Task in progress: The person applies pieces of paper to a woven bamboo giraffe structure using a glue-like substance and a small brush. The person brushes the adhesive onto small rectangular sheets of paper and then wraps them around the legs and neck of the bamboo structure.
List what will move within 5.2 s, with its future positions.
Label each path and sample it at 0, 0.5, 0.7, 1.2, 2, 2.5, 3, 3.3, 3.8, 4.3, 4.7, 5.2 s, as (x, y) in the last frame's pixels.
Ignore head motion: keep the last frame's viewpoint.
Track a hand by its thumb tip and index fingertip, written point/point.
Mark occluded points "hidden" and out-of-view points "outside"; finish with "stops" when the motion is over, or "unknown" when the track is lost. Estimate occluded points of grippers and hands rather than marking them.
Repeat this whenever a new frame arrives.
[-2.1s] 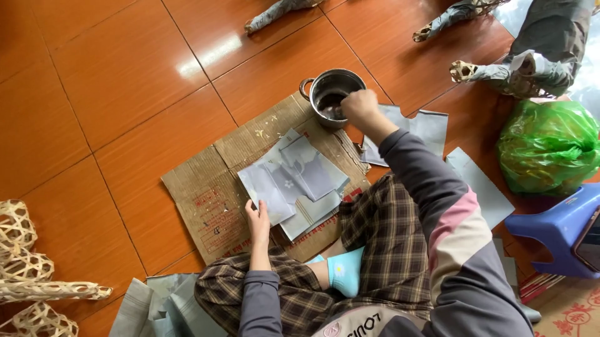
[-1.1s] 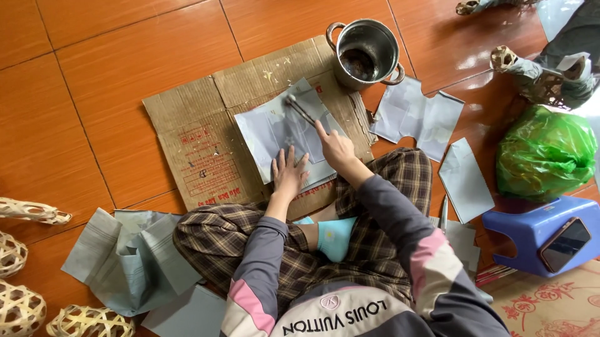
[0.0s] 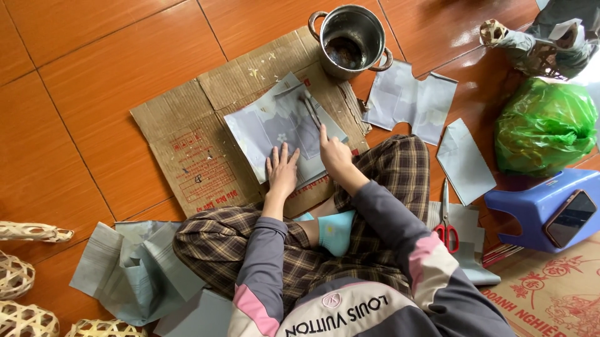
small glue brush: (312, 110) (317, 159) (336, 163) (356, 62) (287, 154) (244, 150) (269, 189) (289, 159) (289, 147) (256, 141) (265, 144) (293, 178)
notched grey-blue paper sheet: (281, 131) (287, 131) (287, 130) (280, 143) (273, 138) (272, 139) (277, 138) (273, 138) (275, 135) (278, 136) stops
left hand: (294, 168)/(298, 150) (288, 170)/(287, 143) (289, 165)/(287, 144) (251, 169)/(241, 172) (251, 163)/(249, 163) (244, 166)/(246, 166) (248, 166)/(256, 165) (244, 166)/(252, 162) (246, 164)/(254, 161) stops
right hand: (328, 147)/(323, 127) (346, 190)/(331, 173) (368, 185)/(354, 173) (365, 75)/(363, 79) (308, 177)/(303, 169) (278, 176)/(260, 158) (303, 215)/(289, 198) (316, 187)/(303, 167) (318, 181)/(303, 158) (283, 171)/(271, 150) (295, 175)/(279, 156) (324, 204)/(307, 186)

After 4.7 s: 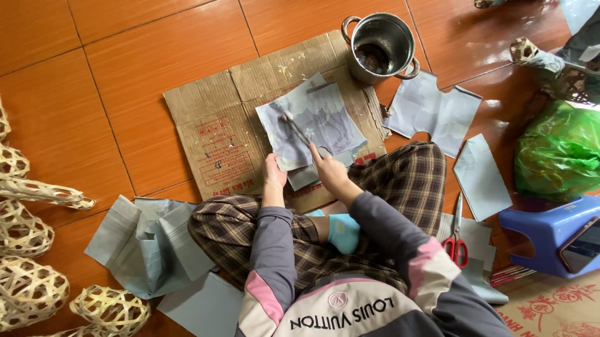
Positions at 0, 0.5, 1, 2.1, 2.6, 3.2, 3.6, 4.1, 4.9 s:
small glue brush: (298, 132) (322, 167) (325, 160) (327, 151) (359, 71) (386, 77) stops
notched grey-blue paper sheet: (311, 126) (312, 129) (312, 129) (310, 125) (304, 129) (300, 127) (284, 170) (296, 162) (320, 156)
left hand: (279, 152)/(283, 150) (279, 152)/(282, 151) (278, 151)/(278, 152) (279, 150)/(280, 148) (274, 156)/(274, 153) (278, 148)/(280, 145) (286, 197)/(294, 194) outside outside
right hand: (324, 164)/(311, 144) (351, 195)/(337, 175) (352, 189)/(338, 169) (351, 185)/(342, 162) (353, 109)/(360, 90) (346, 125)/(329, 140) (315, 154)/(301, 150) (313, 150)/(307, 137) (335, 138)/(325, 137)

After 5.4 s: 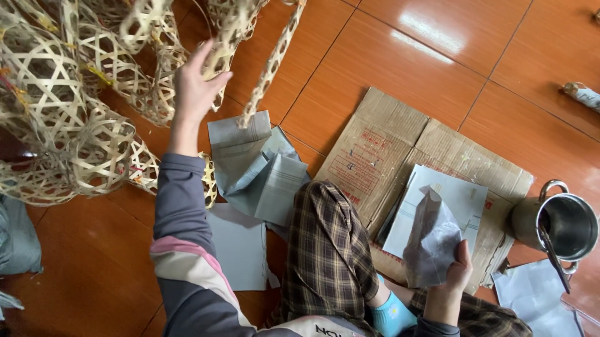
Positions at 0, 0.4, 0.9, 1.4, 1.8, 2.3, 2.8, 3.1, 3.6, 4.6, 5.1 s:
notched grey-blue paper sheet: (431, 238) (444, 244) (490, 264) (486, 261) (538, 294) (548, 258) (481, 218) (456, 209) (456, 223) (471, 223) (455, 214)
woven bamboo giraffe frame: (220, 28) (310, 6) (396, 68) (406, 76) (424, 85) (420, 169) (415, 175) (394, 169) (394, 168) (394, 172) (391, 169)
left hand: (231, 74)/(213, 43) (317, 19)/outside (307, 107)/(307, 109) (412, 155)/(429, 131) (463, 24)/(445, 38) (486, 127)/(472, 125) (482, 177)/(465, 161) (420, 174)/(418, 164) (434, 178)/(434, 165) (437, 183)/(423, 179) (425, 183)/(407, 160)
right hand: (465, 241)/(450, 229) (481, 252)/(465, 237) (534, 274)/(514, 263) (535, 282)/(515, 265) (593, 328)/(563, 289) (494, 234)/(478, 229) (432, 241)/(439, 199) (425, 255)/(438, 204) (504, 246)/(486, 268) (472, 230)/(481, 210) (438, 233)/(465, 205)

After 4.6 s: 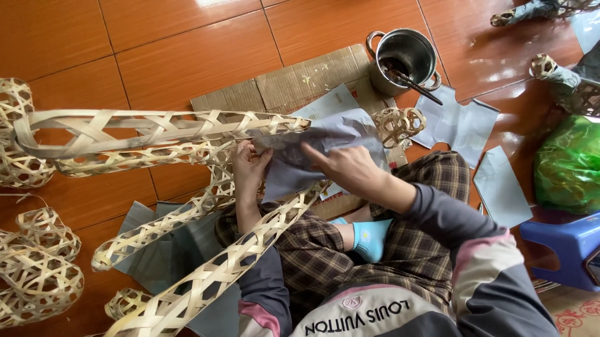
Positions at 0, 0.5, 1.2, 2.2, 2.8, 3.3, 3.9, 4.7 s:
notched grey-blue paper sheet: (317, 153) (308, 152) (305, 151) (320, 141) (317, 147) (305, 132) (306, 108) (300, 110)
woven bamboo giraffe frame: (244, 168) (244, 166) (242, 165) (249, 162) (248, 162) (243, 148) (242, 142) (260, 136)
left hand: (271, 149)/(264, 153) (253, 166)/(232, 158) (273, 156)/(253, 141) (309, 148)/(305, 133) (293, 143)/(291, 142) (287, 106)/(286, 128) (302, 134)/(297, 140) (330, 140)/(306, 133)
right hand: (317, 160)/(307, 142) (313, 176)/(308, 140) (311, 177)/(306, 140) (311, 176)/(305, 140) (312, 173)/(304, 140) (304, 122)/(304, 104) (300, 92)/(304, 56) (306, 84)/(305, 56)

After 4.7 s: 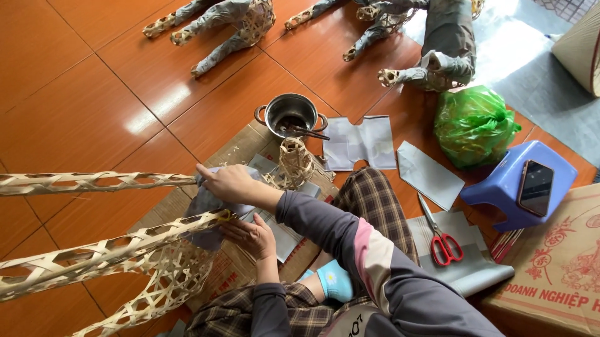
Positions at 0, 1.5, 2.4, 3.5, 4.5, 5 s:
notched grey-blue paper sheet: (214, 206) (237, 229) (234, 221) (224, 212) stops
woven bamboo giraffe frame: (187, 243) (167, 271) (172, 261) (177, 245) (179, 238) (180, 237)
left hand: (255, 214)/(230, 219) (229, 224)/(214, 193) (233, 214)/(227, 219) (201, 190)/(206, 191) (201, 184)/(206, 187) (202, 184)/(206, 188)
right hand: (206, 185)/(197, 166) (236, 191)/(243, 200) (234, 232)/(221, 215) (262, 196)/(256, 179) (251, 212)/(252, 213) (249, 214)/(250, 212)

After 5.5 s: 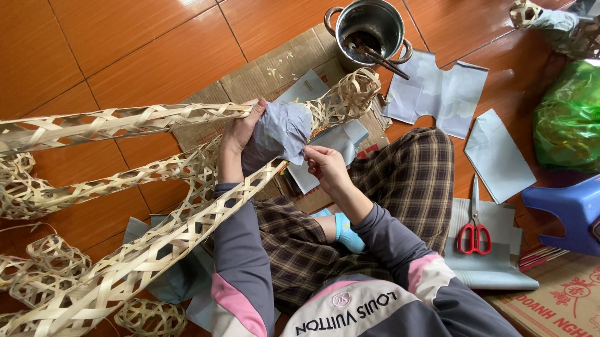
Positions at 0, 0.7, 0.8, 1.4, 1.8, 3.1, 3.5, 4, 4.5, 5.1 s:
small glue brush: (386, 63) (386, 63) (386, 63) (386, 63) (386, 63) (386, 63) (386, 63) (368, 54) (361, 53) (362, 74)
notched grey-blue paper sheet: (279, 134) (280, 137) (274, 135) (273, 135) (262, 131) (129, 97) (122, 102) stops
woven bamboo giraffe frame: (225, 154) (224, 156) (223, 158) (221, 157) (216, 155) (165, 78) (155, 84) stops
pale blue paper sheet with crossed stripes: (326, 139) (326, 139) (326, 139) (326, 139) (326, 139) (326, 139) (326, 139) (275, 121) (313, 105) (296, 130)
left hand: (264, 99)/(266, 102) (264, 100)/(266, 103) (267, 99)/(269, 102) (260, 107)/(263, 110) (247, 102)/(250, 99) (167, 139)/(185, 130) (276, 169)/(277, 177) (294, 177)/(286, 178) (290, 174)/(284, 171) (285, 162)/(284, 161)
right hand: (304, 148)/(302, 148) (313, 133)/(310, 120) (287, 144)/(286, 120) (285, 174)/(276, 143) (270, 185)/(263, 162) (206, 140)/(219, 121) (273, 150)/(274, 149) (377, 68)/(371, 57) (375, 68)/(371, 68) (371, 103)/(366, 98)

